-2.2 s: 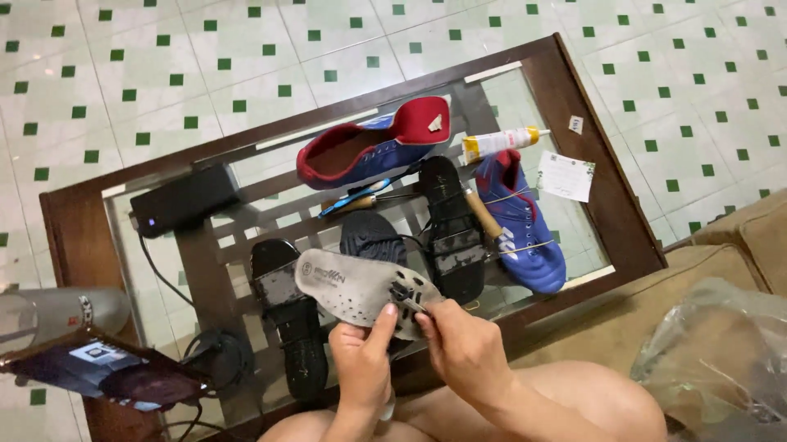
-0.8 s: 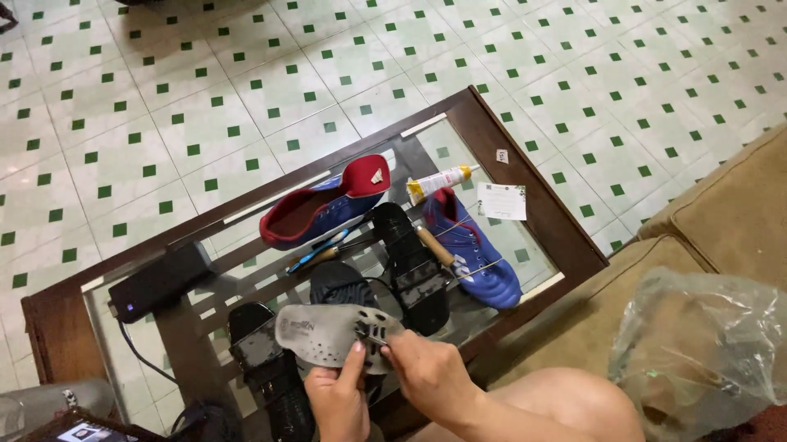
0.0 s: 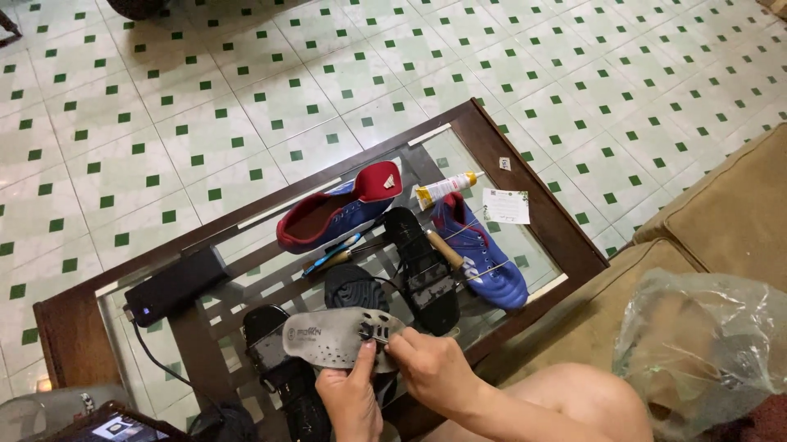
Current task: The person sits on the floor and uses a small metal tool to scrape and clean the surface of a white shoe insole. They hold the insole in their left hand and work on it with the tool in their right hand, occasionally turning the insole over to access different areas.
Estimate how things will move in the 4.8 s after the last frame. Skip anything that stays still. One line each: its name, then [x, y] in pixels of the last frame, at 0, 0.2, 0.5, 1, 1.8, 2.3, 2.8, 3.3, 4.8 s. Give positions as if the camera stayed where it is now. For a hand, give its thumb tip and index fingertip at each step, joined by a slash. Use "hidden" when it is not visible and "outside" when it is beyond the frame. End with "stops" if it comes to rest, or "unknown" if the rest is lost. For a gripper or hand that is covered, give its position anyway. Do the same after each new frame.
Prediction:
left hand: [367, 346]/[364, 343] [368, 345]/[363, 341] [370, 344]/[364, 341] [370, 346]/[362, 338] [376, 341]/[368, 337] [377, 342]/[376, 334] [371, 337]/[374, 344] [367, 343]/[375, 350] [368, 348]/[371, 359]
right hand: [398, 355]/[393, 350] [396, 356]/[390, 352] [396, 359]/[389, 353] [400, 360]/[391, 353] [406, 354]/[401, 349] [405, 344]/[404, 338] [402, 338]/[396, 325] [393, 342]/[386, 329] [396, 342]/[390, 332]

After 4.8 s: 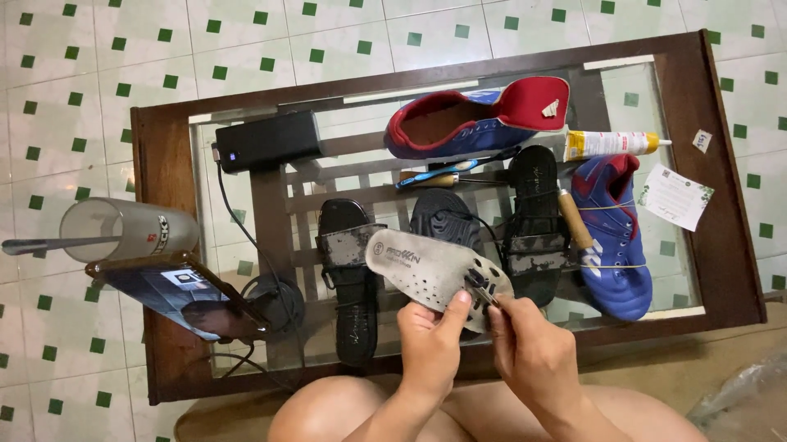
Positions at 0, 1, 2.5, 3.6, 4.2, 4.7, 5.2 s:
left hand: [459, 299]/[456, 309] [461, 299]/[467, 302] [461, 298]/[470, 304] [459, 299]/[464, 302] [461, 301]/[465, 305] [460, 301]/[469, 297] [463, 301]/[472, 305]

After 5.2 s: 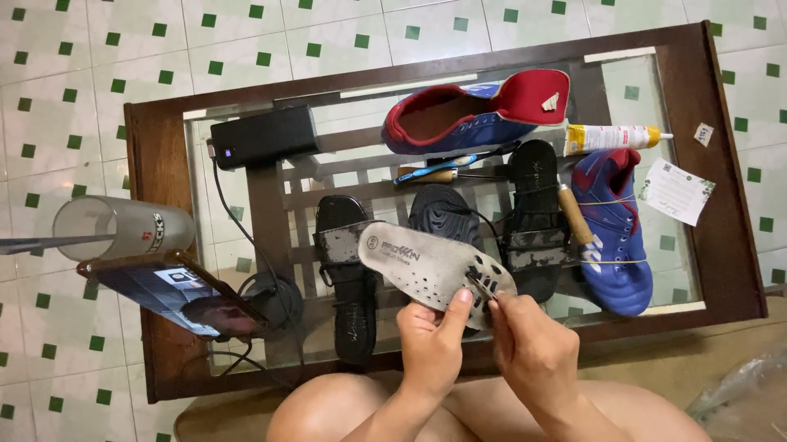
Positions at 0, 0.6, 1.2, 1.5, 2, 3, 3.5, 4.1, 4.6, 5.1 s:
white perforated insole: [434, 269] [437, 269] [436, 268] [436, 265] [436, 264] [440, 267] [435, 265] [433, 267] [446, 289] [473, 269]
small metal tool: [482, 290] [483, 292] [481, 290] [483, 289] [485, 287] [491, 288] [484, 290] [481, 294] [542, 278] [532, 278]
left hand: [464, 297]/[473, 301] [461, 296]/[469, 293] [459, 293]/[466, 290] [459, 292]/[467, 289] [461, 293]/[469, 287] [462, 293]/[469, 285] [462, 295]/[472, 292] [458, 294]/[464, 288] [459, 304]/[468, 290] [464, 324]/[478, 330]
right hand: [501, 303]/[499, 294] [497, 308]/[498, 298] [494, 310]/[498, 300] [501, 314]/[498, 309] [503, 311]/[497, 313] [508, 310]/[501, 316] [504, 310]/[501, 303] [500, 317]/[498, 308] [521, 296]/[510, 288] [512, 301]/[502, 292]

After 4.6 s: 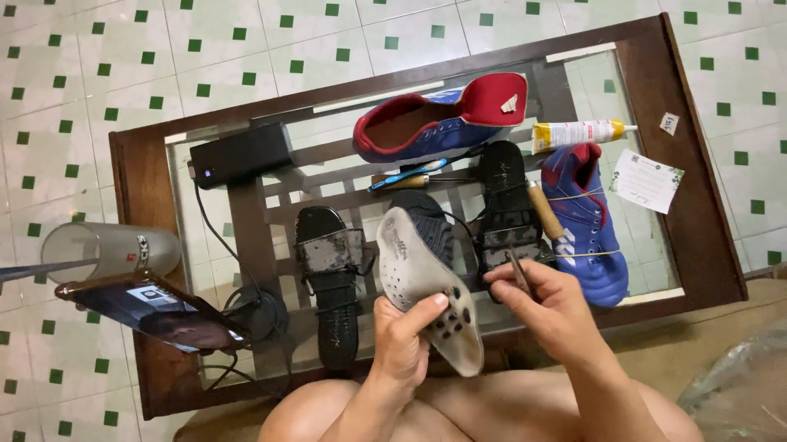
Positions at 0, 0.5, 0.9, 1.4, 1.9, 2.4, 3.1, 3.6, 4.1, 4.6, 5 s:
white perforated insole: [425, 289] [451, 268] [451, 291] [487, 285] [547, 247] [533, 247] [489, 272] [495, 266] [483, 269] [472, 272] [469, 273]
small metal tool: [520, 274] [509, 274] [497, 266] [531, 256] [593, 226] [584, 226] [527, 246] [534, 242] [525, 253] [516, 255] [513, 257]
gray slotted curved insole piece: hidden [408, 391] [420, 367] [453, 334] [501, 298] [494, 292] [474, 307] [462, 316] [464, 333] hidden hidden
black shoelace: hidden hidden hidden [430, 271] [409, 250] [406, 290] [471, 302] [458, 278] [458, 283] [447, 286] [447, 292]
left hand: [438, 302]/[446, 288] [443, 321]/[457, 326] [415, 320]/[446, 305] [416, 279]/[422, 275] [326, 257]/[328, 249] [294, 302]/[325, 284] [468, 314]/[464, 275] [437, 289]/[455, 265] [461, 301]/[470, 291] [453, 301]/[464, 300] [453, 300]/[467, 293]
right hand: [501, 292]/[491, 285] [490, 297]/[481, 289] [488, 294]/[476, 291] [523, 281]/[507, 271] [580, 253]/[563, 243] [570, 250]/[561, 246] [525, 278]/[502, 260] [522, 272]/[504, 254] [504, 290]/[495, 267] [495, 295]/[489, 269] [490, 295]/[483, 270]

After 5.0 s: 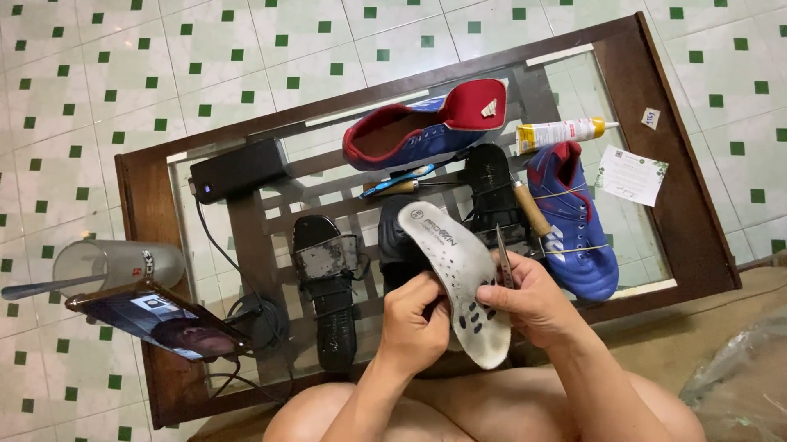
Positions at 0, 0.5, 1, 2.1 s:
white perforated insole: [462, 275] [459, 276] [445, 269] [467, 254]
small metal tool: [504, 258] [496, 259] [497, 296] [492, 270]
right hand: [483, 296]/[476, 272] [480, 299]/[470, 273] [472, 298]/[469, 287] [482, 284]/[478, 280]

